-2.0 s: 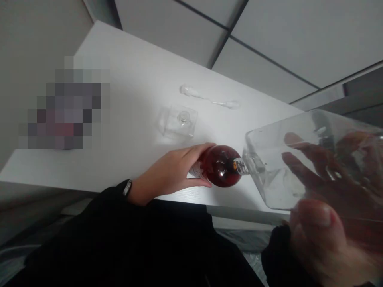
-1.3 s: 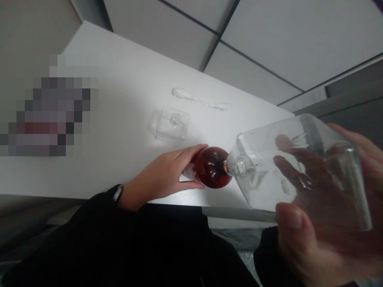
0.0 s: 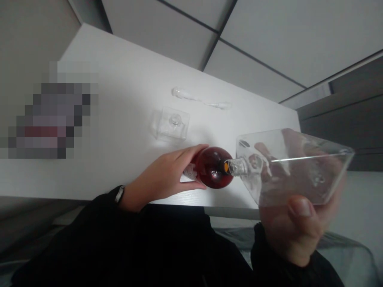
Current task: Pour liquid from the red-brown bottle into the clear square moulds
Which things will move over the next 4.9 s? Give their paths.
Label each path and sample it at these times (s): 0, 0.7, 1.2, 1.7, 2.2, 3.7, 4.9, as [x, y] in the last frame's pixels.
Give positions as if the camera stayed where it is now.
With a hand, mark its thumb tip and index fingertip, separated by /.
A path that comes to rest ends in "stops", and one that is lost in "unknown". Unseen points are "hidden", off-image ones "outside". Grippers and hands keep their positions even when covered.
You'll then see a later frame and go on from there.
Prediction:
clear square bottle mould: [287, 168] [250, 166] [217, 129] [205, 124] [207, 125] stops
clear square bottle mould: [171, 124] [171, 124] [174, 122] [174, 123] [179, 122] [182, 118] [182, 120]
crumpled white tissue: hidden [292, 179] [292, 179] [292, 179] [292, 179] [269, 178] [203, 196]
left hand: [208, 186]/[210, 149] [192, 174]/[183, 126] [178, 135]/[175, 102] [183, 135]/[179, 107] [183, 135]/[179, 103] [182, 134]/[180, 102] [183, 136]/[181, 105]
right hand: [290, 193]/[312, 152] [274, 181]/[266, 152] [247, 149]/[240, 127] [227, 136]/[224, 120] [216, 140]/[234, 108] [270, 180]/[267, 176] [192, 222]/[204, 195]

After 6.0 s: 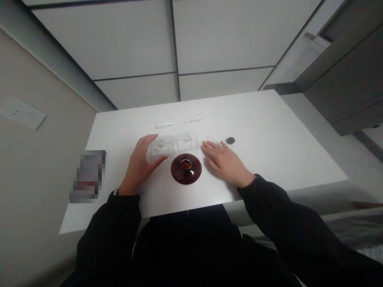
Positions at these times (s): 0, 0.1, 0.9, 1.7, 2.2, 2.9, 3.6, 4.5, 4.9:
clear square bottle mould: [187, 142] [187, 142] [187, 142] [187, 142] [187, 142] [203, 133] [212, 131] stops
clear square bottle mould: [162, 146] [162, 146] [162, 147] [143, 143] [145, 144] [148, 144] stops
crumpled white tissue: [209, 142] [207, 134] [216, 178] [212, 149] [217, 168] [216, 168] [214, 166] [179, 140] [179, 143]
left hand: [166, 155]/[158, 137] [167, 156]/[159, 137] [168, 157]/[159, 137] [150, 147]/[133, 133] [152, 148]/[136, 134] [155, 149]/[140, 134] stops
right hand: [207, 159]/[200, 148] [207, 150]/[199, 140] [215, 205]/[212, 178] [213, 170]/[206, 149] [217, 191]/[208, 171] [207, 141]/[212, 111] [223, 188]/[216, 172] [192, 150]/[180, 140] [191, 157]/[180, 147]

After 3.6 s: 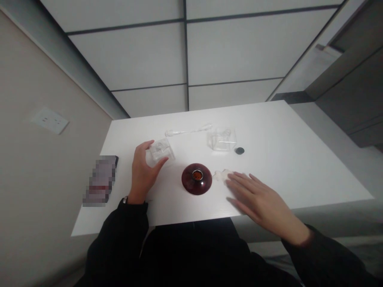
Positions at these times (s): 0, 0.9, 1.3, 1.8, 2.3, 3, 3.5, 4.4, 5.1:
red-brown bottle: [197, 179] [197, 179] [197, 179] [197, 179] [197, 179] [197, 179] [197, 179] [214, 184] [218, 176]
clear square bottle mould: [160, 151] [160, 151] [160, 152] [161, 151] [162, 152] [162, 153] [168, 155] [179, 163] [185, 171]
crumpled white tissue: [224, 175] [189, 147] [188, 151] [227, 180] [222, 183] [187, 145] stops
left hand: [166, 157]/[154, 142] [166, 157]/[153, 142] [166, 157]/[153, 142] [166, 157]/[154, 142] [167, 157]/[156, 143] [168, 158]/[155, 144] [174, 163]/[162, 146] [180, 177]/[178, 151] [186, 185]/[186, 159]
right hand: [233, 199]/[226, 182] [201, 158]/[189, 148] [200, 165]/[189, 154] [254, 203]/[229, 185] [251, 204]/[222, 185] [198, 155]/[187, 147] [209, 148]/[196, 144] [201, 195]/[215, 168] [209, 187]/[222, 155]

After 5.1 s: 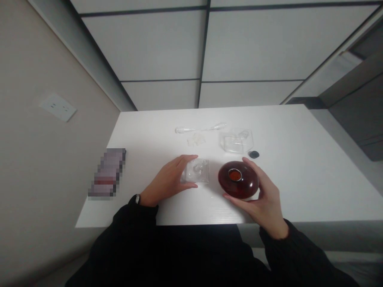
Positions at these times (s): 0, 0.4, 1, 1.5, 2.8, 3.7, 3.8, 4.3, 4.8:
red-brown bottle: [238, 180] [238, 178] [236, 175] [232, 173] stops
left hand: [195, 185]/[198, 158] [199, 188]/[200, 158] [201, 189]/[201, 158] stops
right hand: [224, 191]/[243, 158] [224, 190]/[248, 157] [227, 185]/[236, 159] [226, 182]/[229, 157] [228, 181]/[223, 154] stops

